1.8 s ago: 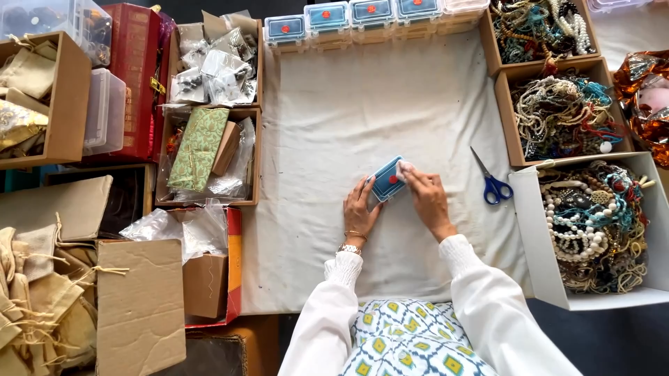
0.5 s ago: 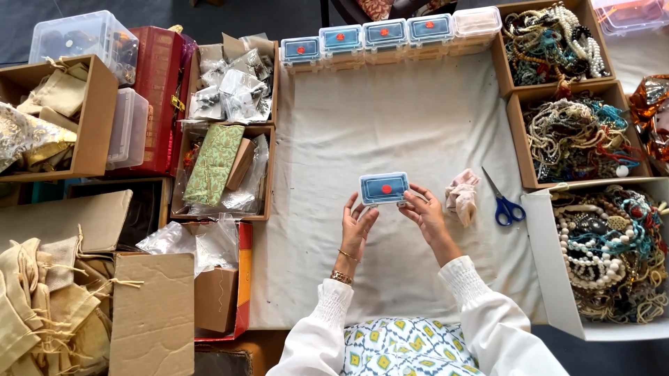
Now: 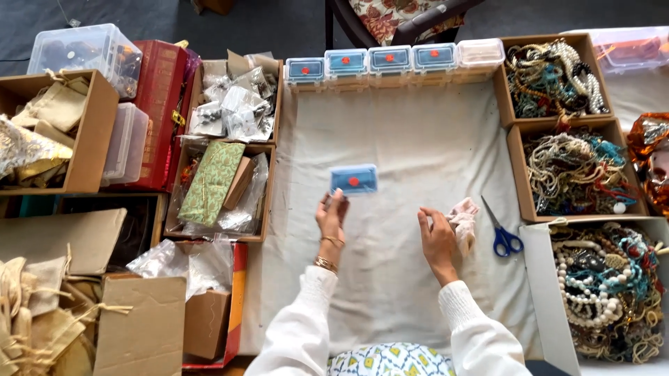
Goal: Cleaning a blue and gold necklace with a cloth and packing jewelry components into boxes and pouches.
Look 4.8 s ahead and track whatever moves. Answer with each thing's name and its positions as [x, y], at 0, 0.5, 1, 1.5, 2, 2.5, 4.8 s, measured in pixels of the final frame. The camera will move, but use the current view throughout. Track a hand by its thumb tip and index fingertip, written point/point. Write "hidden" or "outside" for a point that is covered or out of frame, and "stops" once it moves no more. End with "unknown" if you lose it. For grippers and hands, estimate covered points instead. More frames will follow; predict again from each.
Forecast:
small clear plastic box with blue contents and red sticker: [353, 180] [295, 89] [300, 78] [302, 70] [299, 74] [302, 74] [306, 67]
left hand: [338, 192]/[331, 190] [283, 95]/[276, 98] [286, 81]/[275, 87] [292, 80]/[273, 79] [339, 102]/[337, 72] [334, 102]/[307, 72] unknown
right hand: [422, 213]/[419, 210] [417, 225]/[421, 217] [419, 228]/[422, 220] [420, 228]/[423, 220] [419, 228]/[422, 221] [419, 229]/[423, 221] [424, 220]/[428, 210]

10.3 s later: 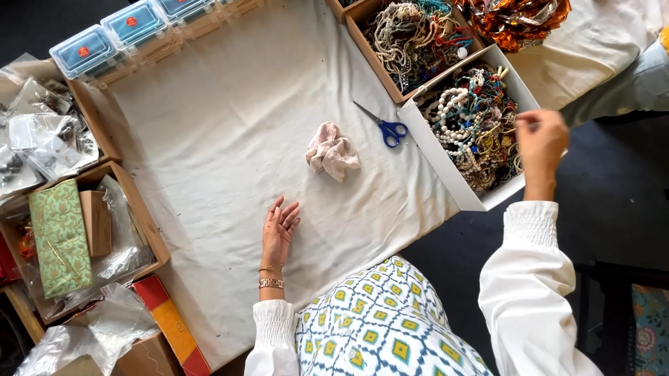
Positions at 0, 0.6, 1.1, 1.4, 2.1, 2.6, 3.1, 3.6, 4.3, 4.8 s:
gold necklace with blue beads: hidden [497, 141] [495, 148] [489, 142] [497, 144] [540, 116] [531, 100] [403, 142] [303, 197] [303, 192]
left hand: [276, 209]/[281, 198] [275, 210]/[282, 199] [274, 210]/[280, 198] [275, 210]/[281, 199] [275, 211]/[280, 199] [276, 210]/[282, 199] [278, 208]/[284, 197] [287, 203]/[293, 192] [275, 188]/[290, 165] [258, 195]/[268, 179]
right hand: [525, 124]/[529, 120] [516, 127]/[519, 120] [497, 150]/[502, 147] [517, 136]/[522, 128] [487, 162]/[497, 154] [567, 104]/[567, 107] [550, 89]/[546, 91] [485, 115]/[405, 101] [331, 202]/[323, 181] [334, 190]/[330, 181]

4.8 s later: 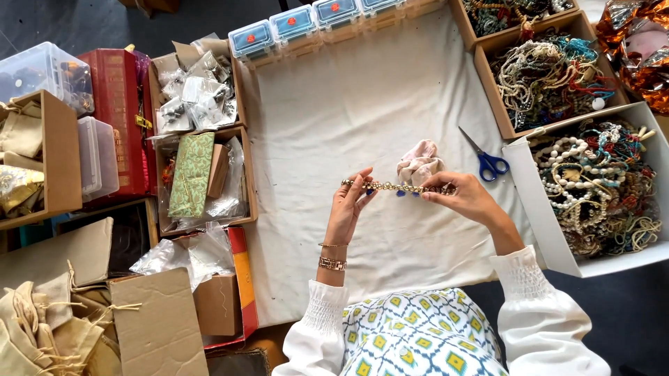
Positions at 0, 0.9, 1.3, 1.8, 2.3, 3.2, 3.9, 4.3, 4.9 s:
pale pink cloth: [419, 164] [419, 164] [419, 164] [419, 164] [482, 137] [382, 171] [415, 168] [416, 166] [417, 187]
gold necklace with blue beads: [397, 188] [361, 202] [359, 179] [371, 183] [371, 182] [402, 167] [400, 174] [384, 177] [386, 187]
left hand: [358, 178]/[369, 169] [336, 203]/[332, 201] [320, 194]/[316, 190] [318, 194]/[315, 188] [323, 193]/[321, 186] [352, 209]/[354, 202] [353, 207]/[355, 199] [355, 205]/[350, 190] [367, 211]/[359, 191]
right hand: [425, 196]/[423, 188] [409, 190]/[404, 182] [392, 162]/[393, 152] [435, 190]/[429, 182] [467, 153]/[488, 132] [392, 193]/[381, 184] [432, 186]/[426, 175] [421, 191]/[423, 180] [417, 192]/[414, 190]

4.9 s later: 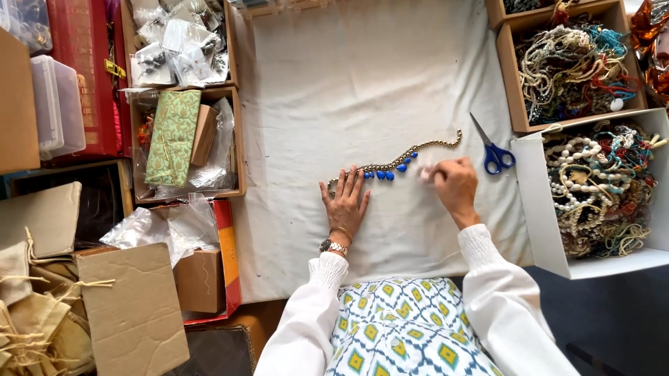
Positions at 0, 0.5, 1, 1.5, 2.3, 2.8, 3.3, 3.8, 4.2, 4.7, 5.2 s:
pale pink cloth: [428, 173] [379, 155] [386, 173] [411, 174] [422, 131] [417, 142] [404, 163] [418, 132] [377, 157] [387, 156] [380, 162]
gold necklace with blue beads: [391, 167] [391, 160] [394, 152] [395, 153] [395, 158] [392, 163] [374, 174] [402, 154] [431, 134] stops
left hand: [367, 191]/[361, 170] [364, 192]/[359, 173] [365, 191]/[360, 172] [400, 185]/[390, 156] [402, 199]/[398, 168] [401, 199]/[398, 169] [386, 193]/[388, 179] [347, 189]/[346, 183] [347, 183]/[344, 180] stops
right hand: [423, 175]/[420, 173] [391, 167]/[383, 154] [400, 184]/[390, 176] [411, 188]/[414, 179] [427, 148]/[425, 137] [427, 147]/[424, 134] [413, 171]/[405, 157] [416, 149]/[412, 135] [385, 173]/[373, 161] [391, 170]/[384, 160] [390, 175]/[380, 163]

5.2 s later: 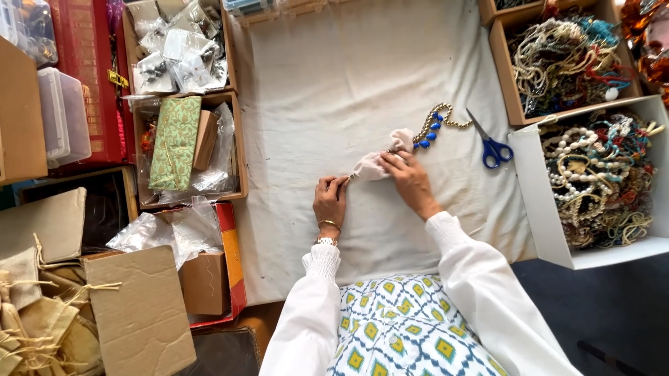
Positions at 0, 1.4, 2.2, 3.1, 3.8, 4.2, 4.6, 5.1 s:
pale pink cloth: [380, 159] [409, 142] [497, 120] [501, 204] stops
gold necklace with blue beads: [429, 129] [374, 162] [379, 158] [382, 158] [387, 183] [384, 183] [378, 181] [377, 182]
left hand: [346, 182]/[343, 179] [347, 192]/[346, 172] [347, 190]/[345, 170] [317, 182]/[308, 170] [325, 164]/[317, 156] [342, 171]/[338, 161] [352, 150]/[352, 136] [361, 171]/[366, 151]
right hand: [391, 173]/[380, 161] [414, 151]/[406, 138] [519, 128]/[514, 120] [441, 147]/[438, 135] [415, 163]/[420, 164] [405, 148]/[405, 133] [397, 129]/[396, 116] [389, 171]/[387, 160]

